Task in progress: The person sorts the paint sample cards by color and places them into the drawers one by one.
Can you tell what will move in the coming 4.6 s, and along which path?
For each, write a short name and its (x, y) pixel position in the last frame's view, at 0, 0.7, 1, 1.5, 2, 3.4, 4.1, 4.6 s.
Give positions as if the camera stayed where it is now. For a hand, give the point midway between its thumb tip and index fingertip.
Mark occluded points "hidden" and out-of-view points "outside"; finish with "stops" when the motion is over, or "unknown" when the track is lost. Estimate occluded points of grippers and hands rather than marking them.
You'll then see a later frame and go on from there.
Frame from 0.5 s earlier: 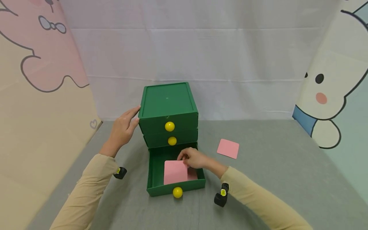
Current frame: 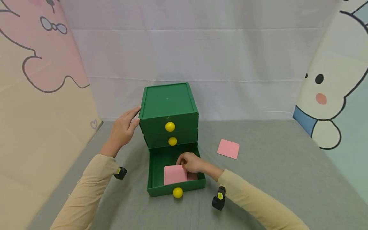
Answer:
pink paint sample card: (228, 149) (228, 149) (228, 149) (228, 149) (229, 149) (179, 166) (165, 174) (164, 176)
right hand: (180, 166) (190, 152) (214, 144) (230, 147) (233, 146) (184, 154) (170, 164) (168, 165)

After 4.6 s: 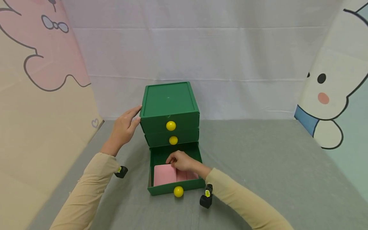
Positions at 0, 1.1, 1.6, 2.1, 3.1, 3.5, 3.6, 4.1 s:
pink paint sample card: (165, 175) (165, 175) (165, 175) (165, 175) (164, 154) hidden hidden hidden
green drawer with yellow knob: (177, 172) (177, 172) (177, 172) (175, 172) (174, 157) (174, 152) (174, 151) hidden
right hand: (169, 164) (181, 199) (181, 194) (179, 191) (176, 164) (176, 156) (176, 154) unknown

